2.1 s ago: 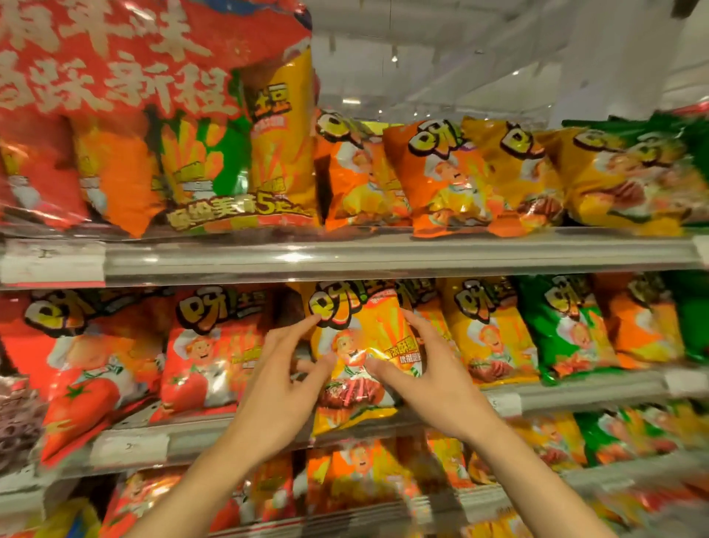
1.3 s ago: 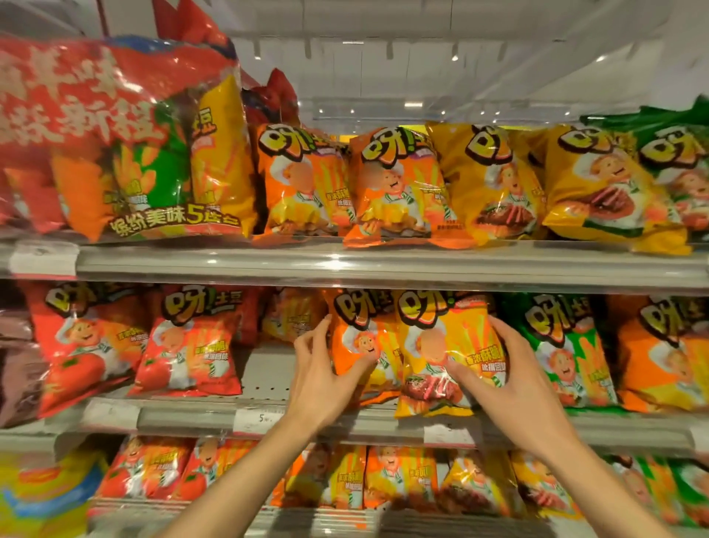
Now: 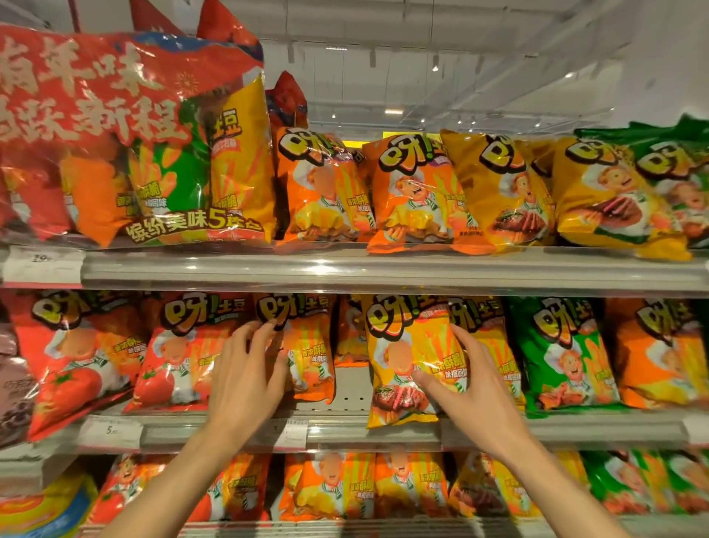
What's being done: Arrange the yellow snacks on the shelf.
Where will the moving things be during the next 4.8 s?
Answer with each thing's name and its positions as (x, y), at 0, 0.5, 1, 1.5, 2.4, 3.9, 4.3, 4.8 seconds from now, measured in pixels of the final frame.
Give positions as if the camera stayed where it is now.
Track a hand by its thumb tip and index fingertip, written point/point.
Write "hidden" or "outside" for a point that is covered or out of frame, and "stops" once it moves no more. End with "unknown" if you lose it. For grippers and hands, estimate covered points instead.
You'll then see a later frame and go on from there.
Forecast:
yellow potato snack bag: (414, 359) (493, 368) (636, 369) (656, 367) outside (604, 344) (649, 346) (644, 348)
orange potato snack bag: (659, 353) (659, 353) (659, 353) (656, 352) (649, 351) (562, 382) (453, 381) (382, 349)
left hand: (283, 356)/(272, 329) (422, 367)/(417, 340) (575, 353)/(526, 315) (592, 354)/(532, 312) (699, 364)/(642, 313) (584, 389)/(526, 323) (460, 403)/(409, 334) (380, 352)/(337, 305)
right hand: (417, 374)/(450, 320) (521, 389)/(548, 331) outside outside outside (663, 367)/(682, 337) (617, 364)/(626, 328) (468, 393)/(467, 346)

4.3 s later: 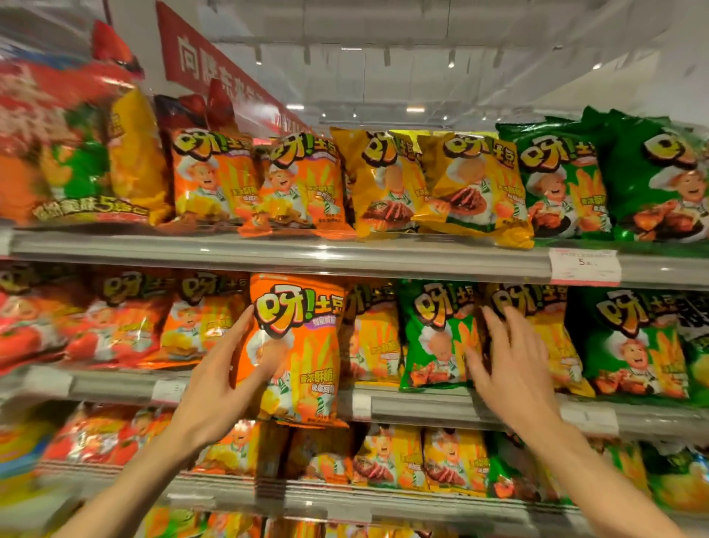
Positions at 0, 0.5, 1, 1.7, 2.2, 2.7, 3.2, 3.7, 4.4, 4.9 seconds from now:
yellow potato snack bag: (539, 336) (535, 338) (535, 338) (535, 338) (528, 338) (523, 334) (496, 332) (539, 353) (662, 371) (593, 368)
orange potato snack bag: (297, 348) (261, 323) (275, 323) (268, 326) stops
green potato snack bag: (441, 334) (441, 334) (441, 334) (441, 334) (454, 334) (445, 332) (399, 338) (442, 345) (557, 339) (540, 341)
left hand: (273, 361)/(254, 305) (240, 321)/(217, 281) (265, 332)/(241, 306) (435, 336)/(400, 294) (470, 330)/(417, 300) (441, 311)/(395, 291) (388, 313)/(349, 281) (421, 321)/(385, 291) (529, 324)/(490, 316) (462, 328)/(448, 306)
right hand: (473, 346)/(493, 313) (341, 367)/(350, 325) (345, 368)/(350, 323) (494, 342)/(503, 312) (515, 354)/(548, 320) (512, 352)/(545, 320) (491, 336)/(523, 309) (533, 363)/(569, 303) (666, 394)/outside (601, 395)/(637, 324)

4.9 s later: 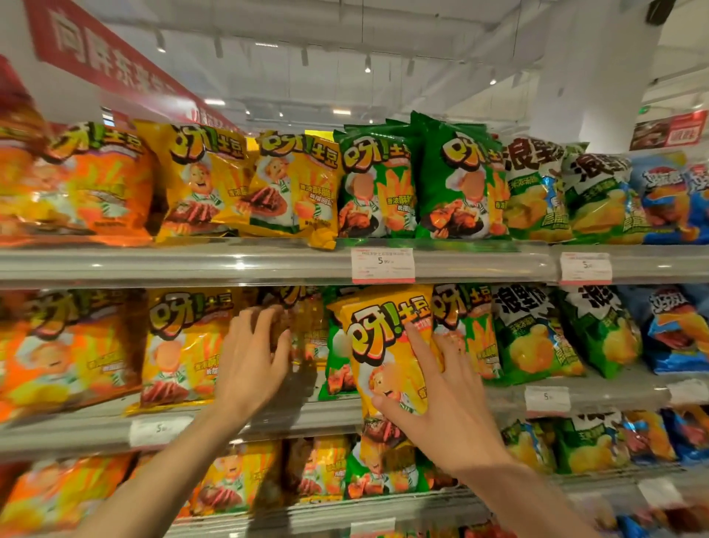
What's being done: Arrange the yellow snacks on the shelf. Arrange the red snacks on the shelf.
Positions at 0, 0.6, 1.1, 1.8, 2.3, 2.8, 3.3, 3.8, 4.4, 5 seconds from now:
yellow potato snack bag: (393, 364) (272, 340) (285, 340) (292, 343) (292, 343) hidden hidden hidden hidden hidden
left hand: (285, 334)/(275, 312) (204, 364)/(192, 333) (194, 368)/(187, 338) (141, 362)/(132, 329) outside outside outside outside outside outside
right hand: (377, 393)/(415, 319) (235, 348)/(283, 302) (250, 355)/(291, 331) (203, 352)/(242, 309) outside outside outside outside outside outside

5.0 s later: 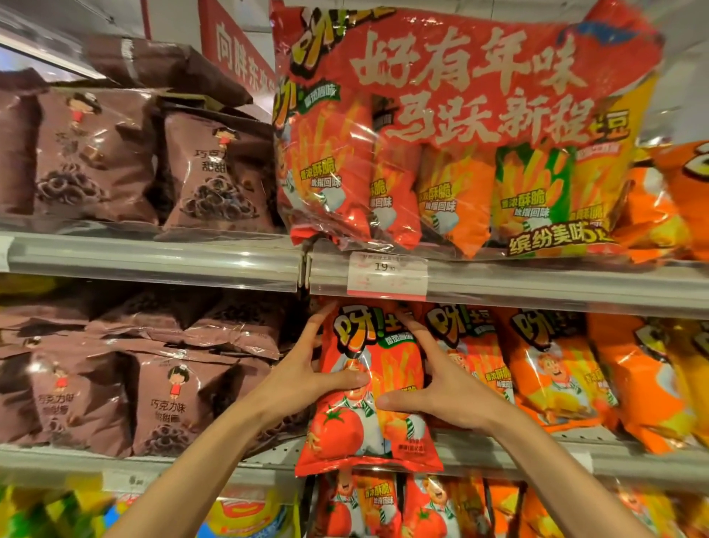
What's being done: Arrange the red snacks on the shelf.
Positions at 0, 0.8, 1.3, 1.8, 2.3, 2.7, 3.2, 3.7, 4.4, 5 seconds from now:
red tomato snack bag: (368, 386) (370, 392) (371, 366) (359, 358) (356, 358) (350, 359) (350, 359) (350, 359) (350, 359) (358, 361)
red tomato snack bag: (468, 357) (468, 357) (468, 357) (468, 357) (468, 357) (463, 366) (467, 365) (468, 368) (491, 382) (459, 366)
left hand: (366, 381)/(343, 302) (358, 396)/(342, 306) (357, 371)/(333, 305) (344, 388)/(334, 330) (346, 393)/(330, 335) (446, 382)/(442, 341) (484, 374)/(441, 323) (458, 351)/(435, 306) (500, 391)/(463, 305) (382, 352)/(368, 327)
right hand: (377, 404)/(397, 314) (382, 398)/(400, 310) (375, 363)/(400, 296) (375, 411)/(382, 326) (377, 396)/(385, 330) (488, 362)/(502, 333) (488, 382)/(504, 330) (490, 380)/(496, 316) (509, 398)/(513, 313) (463, 360)/(488, 322)

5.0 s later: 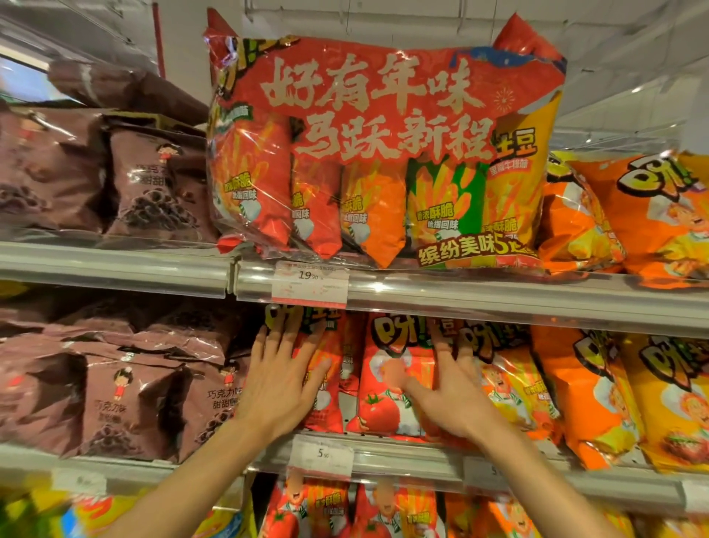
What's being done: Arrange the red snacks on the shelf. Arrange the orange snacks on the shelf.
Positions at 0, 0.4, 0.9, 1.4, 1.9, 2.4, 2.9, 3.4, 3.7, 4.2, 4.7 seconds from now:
orange potato snack bag: (504, 377) (504, 377) (504, 377) (494, 381) (503, 379) (508, 386) (504, 389) (508, 387) (518, 388) (533, 388) (546, 381)
left hand: (323, 359)/(316, 335) (323, 350)/(320, 317) (323, 350)/(317, 318) (488, 390)/(478, 352) (521, 386)/(475, 345) (516, 393)/(487, 344) (490, 349)/(482, 338) (484, 347)/(468, 324) (492, 355)/(475, 332) (551, 379)/(525, 341) (587, 376)/(539, 346)
right hand: (400, 369)/(433, 332) (370, 364)/(389, 347) (367, 355)/(382, 330) (536, 377)/(536, 349) (571, 407)/(567, 363) (583, 399)/(583, 363) (526, 407)/(526, 368) (529, 404)/(526, 364) (546, 410)/(537, 368) (566, 386)/(575, 354) (666, 388)/(664, 369)

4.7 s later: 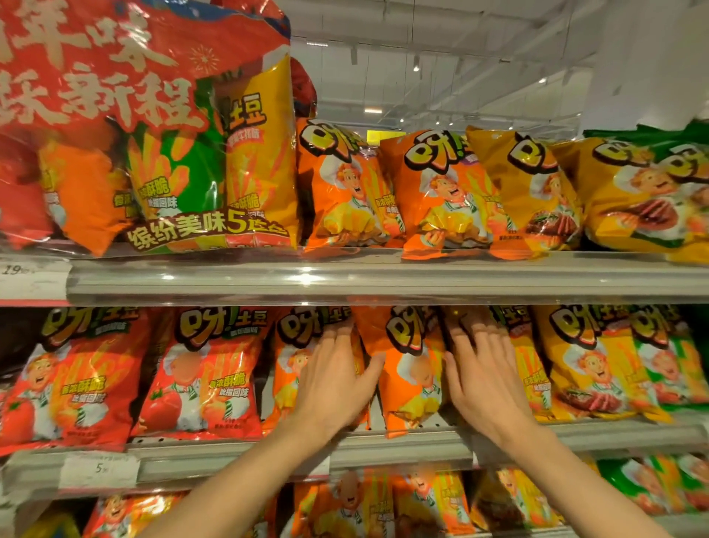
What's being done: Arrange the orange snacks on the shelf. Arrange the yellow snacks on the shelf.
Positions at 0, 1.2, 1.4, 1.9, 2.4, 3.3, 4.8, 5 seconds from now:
orange potato snack bag: (314, 366) (314, 366) (314, 366) (314, 366) (336, 370) (318, 369) stops
orange potato snack bag: (408, 368) (400, 387) (401, 391) (425, 404) (444, 383) (407, 365) (399, 365) (399, 365)
yellow potato snack bag: (504, 362) (504, 362) (504, 362) (504, 362) (504, 362) (504, 362) (485, 363) (482, 364)
left hand: (382, 350)/(352, 325) (382, 370)/(338, 312) (381, 380)/(358, 324) (410, 426)/(390, 327) (361, 352)/(334, 316) (343, 363)/(331, 328) (486, 365)/(478, 337) (503, 349)/(487, 319)
right hand: (453, 354)/(462, 335) (428, 364)/(433, 316) (418, 410)/(430, 321) (445, 438)/(451, 325) (453, 398)/(469, 310) (380, 375)/(388, 340) (537, 349)/(540, 333) (532, 356)/(527, 340)

